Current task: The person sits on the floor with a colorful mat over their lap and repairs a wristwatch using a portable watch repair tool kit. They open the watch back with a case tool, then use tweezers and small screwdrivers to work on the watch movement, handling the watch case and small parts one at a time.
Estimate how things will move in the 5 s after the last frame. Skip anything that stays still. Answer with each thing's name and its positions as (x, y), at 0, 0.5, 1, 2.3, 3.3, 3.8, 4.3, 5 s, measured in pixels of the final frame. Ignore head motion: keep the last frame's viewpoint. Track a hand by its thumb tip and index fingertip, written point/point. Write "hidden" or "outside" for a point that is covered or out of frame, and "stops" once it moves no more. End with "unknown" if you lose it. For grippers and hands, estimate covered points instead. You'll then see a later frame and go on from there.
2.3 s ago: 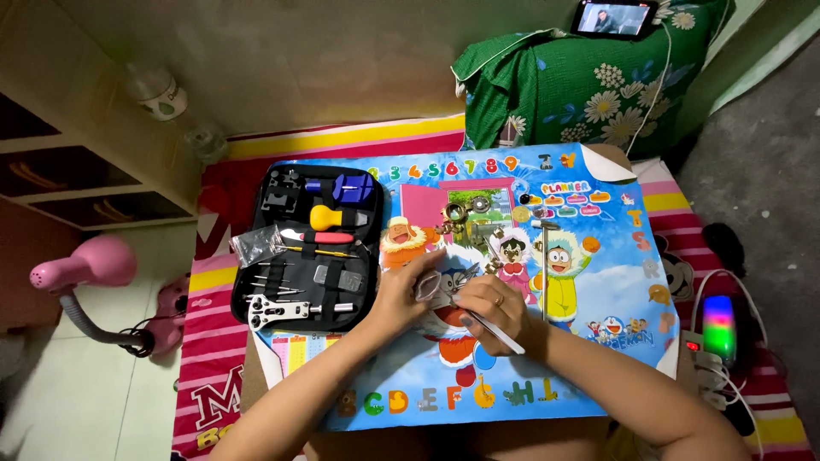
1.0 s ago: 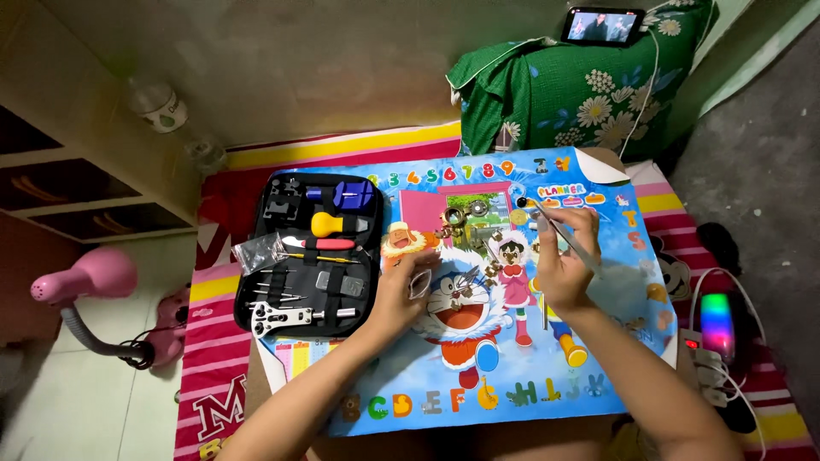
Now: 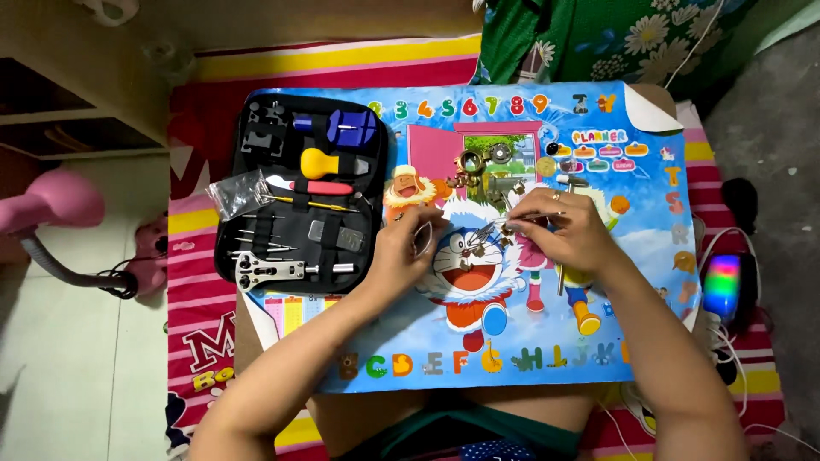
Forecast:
metal tweezers: (534, 220) (537, 225) (508, 258) (516, 233) (520, 263) (528, 230) (511, 227) (497, 239)
small round watch case with a clear, pale rim: (423, 238) (431, 243) (439, 249) (433, 242) stops
left hand: (433, 234)/(443, 213) (441, 240)/(448, 217) (442, 247)/(453, 224) (444, 241)/(451, 220) (445, 247)/(454, 225) (441, 252)/(453, 224) (442, 247)/(452, 225) (444, 245)/(451, 226)
right hand: (514, 221)/(509, 221) (514, 226)/(512, 229) (483, 250)/(480, 255) (488, 228)/(489, 231) (485, 256)/(488, 261) (501, 231)/(500, 227) (493, 223)/(493, 222) (483, 241)/(479, 242)

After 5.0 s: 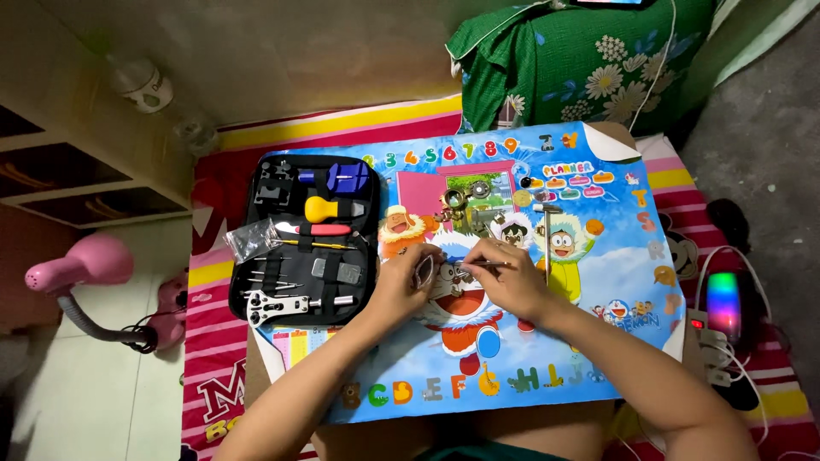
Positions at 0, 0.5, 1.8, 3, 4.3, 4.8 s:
metal tweezers: (482, 262) (493, 258) (506, 257) (499, 261) (435, 323) (441, 350)
small round watch case with a clear, pale rim: (425, 270) (427, 268) (425, 269) (421, 266) (406, 259) (412, 258)
right hand: (470, 265)/(466, 266) (472, 262)/(478, 261) (476, 262)/(477, 260) (479, 268)/(477, 273) (447, 339)/(444, 335) (452, 366)/(442, 357)

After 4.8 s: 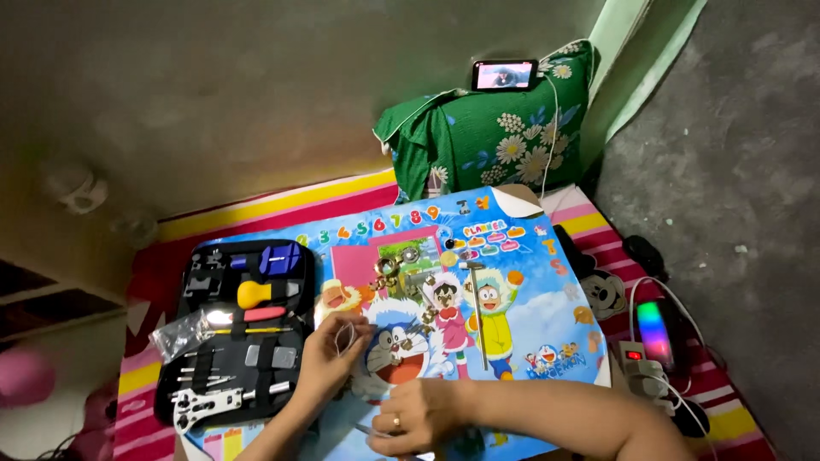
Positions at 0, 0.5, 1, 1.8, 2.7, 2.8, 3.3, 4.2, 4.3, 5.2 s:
metal tweezers: (373, 433) (372, 410) (361, 402) (385, 424) (367, 435) (367, 430) (361, 415) (356, 412) (355, 411) (370, 422)
right hand: (385, 448)/(375, 440) (386, 418)/(372, 417) (379, 416)/(367, 414) (378, 432)/(373, 427) (392, 457)/(368, 450) (384, 460)/(370, 446) (379, 437)/(370, 434) (380, 429)/(360, 424) (374, 427)/(360, 420) (371, 434)/(364, 430)

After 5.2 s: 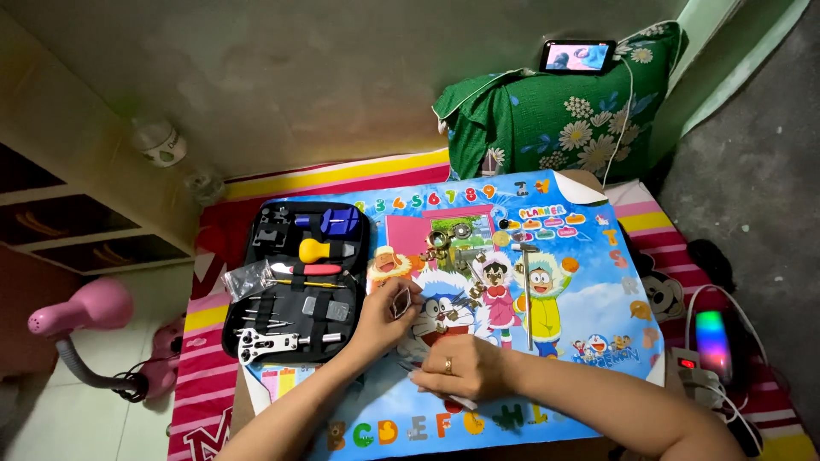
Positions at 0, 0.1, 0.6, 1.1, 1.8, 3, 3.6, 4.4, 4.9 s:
metal tweezers: (420, 375) (421, 375) (419, 373) (418, 371) (462, 338) (494, 296) (477, 314) (484, 294) (468, 297)
small round watch case with a clear, pale rim: (401, 302) (402, 302) (403, 303) (404, 303) (402, 301) (411, 311) (426, 320) (413, 316) (411, 316)
left hand: (414, 310)/(418, 294) (414, 312)/(417, 294) (417, 309)/(419, 296) (414, 311)/(419, 296) (418, 311)/(420, 295) (423, 317)/(424, 304) (429, 324)/(433, 306) stops
right hand: (420, 387)/(415, 380) (422, 390)/(416, 382) (422, 388)/(417, 382) (421, 389)/(416, 381) (445, 347)/(445, 350) (477, 298)/(475, 299) (454, 318)/(448, 317) (471, 288)/(464, 284) (463, 300)/(464, 301)

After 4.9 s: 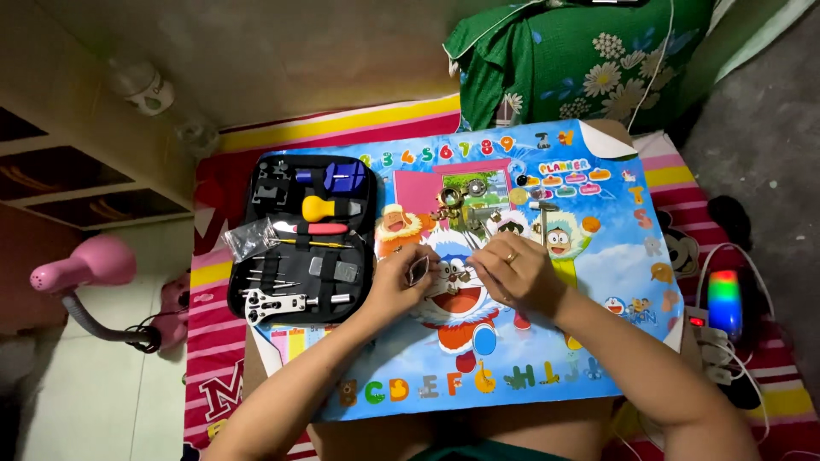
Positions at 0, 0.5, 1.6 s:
metal tweezers: (479, 251) (465, 258) (479, 287)
right hand: (474, 255)/(475, 256) (460, 265)/(460, 261) (463, 275)/(461, 268)

